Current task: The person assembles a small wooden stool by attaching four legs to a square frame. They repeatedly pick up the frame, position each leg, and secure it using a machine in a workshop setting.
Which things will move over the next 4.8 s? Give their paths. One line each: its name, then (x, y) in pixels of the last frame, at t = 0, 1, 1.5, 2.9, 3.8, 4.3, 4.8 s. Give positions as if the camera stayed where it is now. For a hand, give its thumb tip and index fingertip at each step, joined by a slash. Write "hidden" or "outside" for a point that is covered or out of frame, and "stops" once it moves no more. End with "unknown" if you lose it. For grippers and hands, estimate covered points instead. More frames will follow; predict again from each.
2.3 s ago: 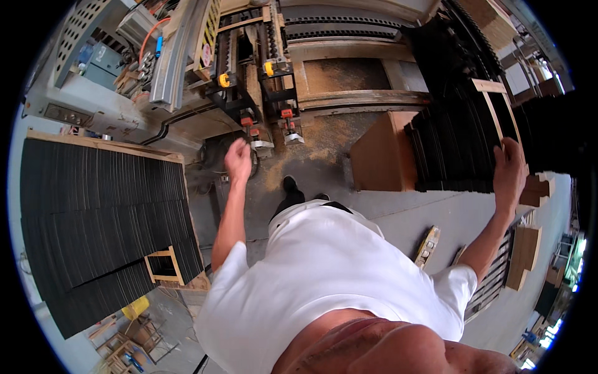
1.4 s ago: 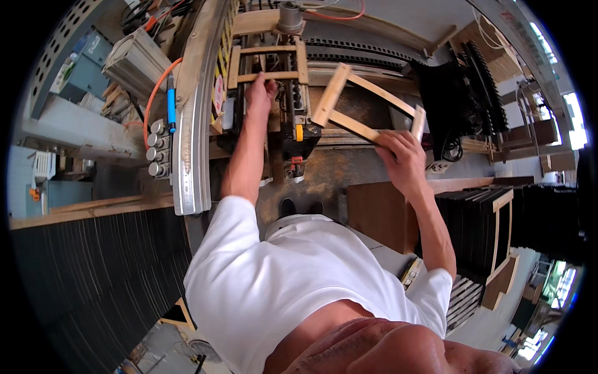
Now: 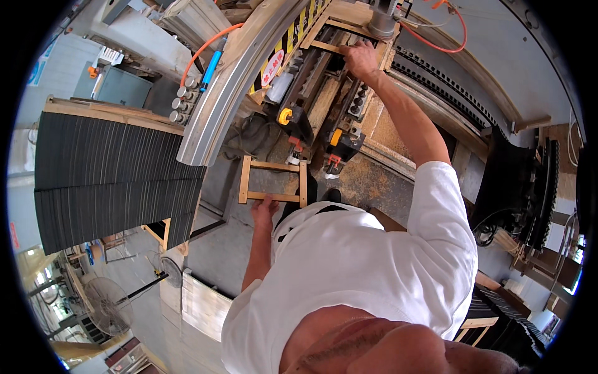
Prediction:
small rectangular wooden frame: (274, 182) (184, 255) (161, 221) (156, 230) stops
small rectangular wooden frame: (348, 37) (321, 58) (340, 63) (340, 63) (349, 42) (323, 104) (281, 178)
small rectangular wooden frame: (475, 332) (475, 332) (475, 332) (475, 332) (462, 247) (363, 90) (342, 53)
left hand: (269, 195)/(270, 195) (184, 263)/(188, 260) (154, 229)/(157, 228) (234, 213)/(230, 205) (340, 45)/(344, 55) (318, 116)/(325, 120) (275, 191)/(283, 190)
right hand: (350, 58)/(344, 52) (296, 87)/(297, 77) (301, 232)/(304, 229) (422, 338)/(432, 341) (425, 303)/(433, 299) (364, 119)/(362, 110) (345, 75)/(336, 66)

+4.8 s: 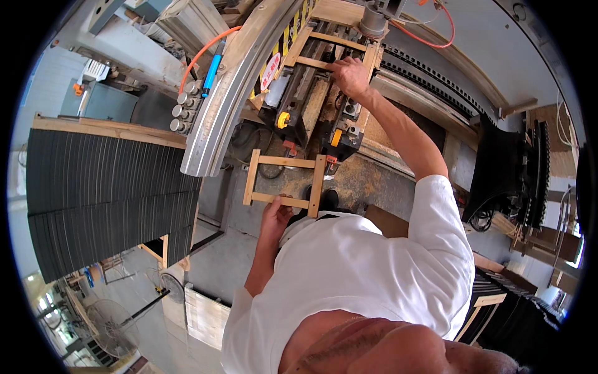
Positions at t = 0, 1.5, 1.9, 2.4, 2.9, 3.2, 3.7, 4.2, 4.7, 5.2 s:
small rectangular wooden frame: (285, 182) (237, 220) (180, 272) (157, 236) (153, 249) stops
small rectangular wooden frame: (334, 53) (334, 39) (339, 47) (339, 47) (339, 47) (339, 47) (339, 47) (339, 47) (339, 52) (298, 145)
small rectangular wooden frame: (480, 318) (480, 318) (480, 318) (480, 318) (480, 318) (480, 318) (475, 316) (487, 293) (400, 128) (330, 64)
left hand: (277, 196)/(285, 195) (245, 230)/(246, 227) (184, 283)/(184, 280) (154, 246)/(156, 246) (175, 247)/(174, 244) (253, 229)/(254, 224) (308, 205)/(310, 202) (331, 87)/(334, 90) (340, 58)/(343, 64) (295, 164)/(301, 163)
right hand: (338, 75)/(329, 67) (344, 54)/(340, 45) (261, 199)/(251, 190) (289, 228)/(290, 222) (288, 232)/(289, 227) (349, 260)/(354, 252) (458, 330)/(468, 325) (454, 330)/(465, 326) (391, 166)/(391, 154) (330, 82)/(322, 74)

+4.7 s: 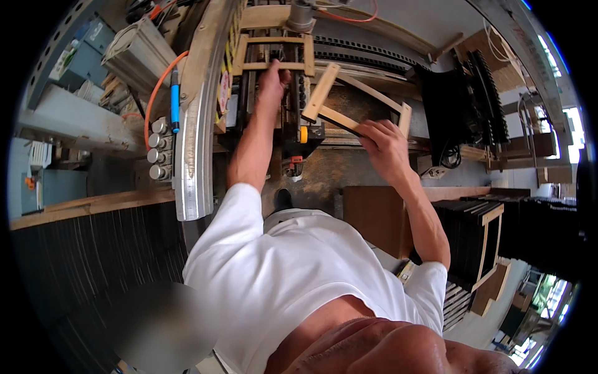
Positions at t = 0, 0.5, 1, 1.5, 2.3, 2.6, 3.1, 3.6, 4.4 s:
small rectangular wooden frame: (275, 54) (273, 154) (268, 194) (246, 222) (209, 318) (175, 328) (162, 317) (161, 317) (168, 319)
small rectangular wooden frame: (358, 105) (268, 69) (267, 44) (266, 44) (266, 43) (279, 46) stops
small rectangular wooden frame: (490, 245) (490, 245) (490, 245) (490, 245) (490, 245) (490, 245) (490, 245) (490, 245) (487, 264)
left hand: (275, 61)/(279, 65) (271, 175)/(276, 171) (268, 208)/(272, 206) (247, 230)/(250, 229) (217, 327)/(217, 323) (180, 338)/(181, 333) (169, 313)/(163, 316) (182, 303)/(171, 301) (186, 284)/(174, 284)
right hand: (366, 141)/(362, 130) (275, 86)/(265, 81) (274, 59)/(264, 56) (273, 59)/(263, 56) (250, 62)/(248, 50) (239, 237)/(231, 236) (285, 247)/(281, 239) (299, 243)/(295, 236) (477, 249)/(486, 244)

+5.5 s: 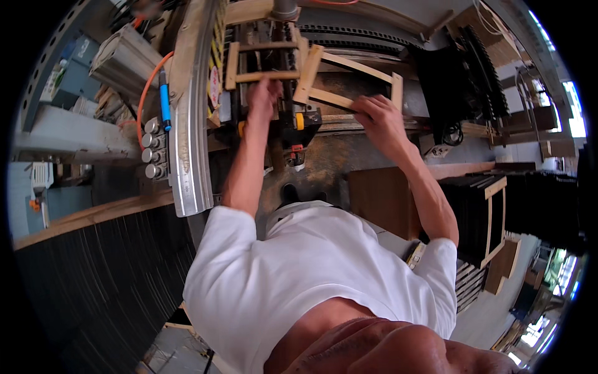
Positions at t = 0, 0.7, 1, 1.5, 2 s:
small rectangular wooden frame: (266, 63) (279, 164) (266, 177) (255, 197) (230, 257)
small rectangular wooden frame: (349, 84) (258, 46) (256, 37) (255, 36) (261, 31)
left hand: (267, 78)/(272, 78) (279, 190)/(282, 188) (269, 199)/(271, 198) (262, 215)/(263, 213) (242, 270)/(240, 266)
right hand: (360, 116)/(357, 108) (268, 60)/(258, 57) (267, 51)/(256, 49) (266, 50)/(257, 47) (274, 43)/(269, 39)

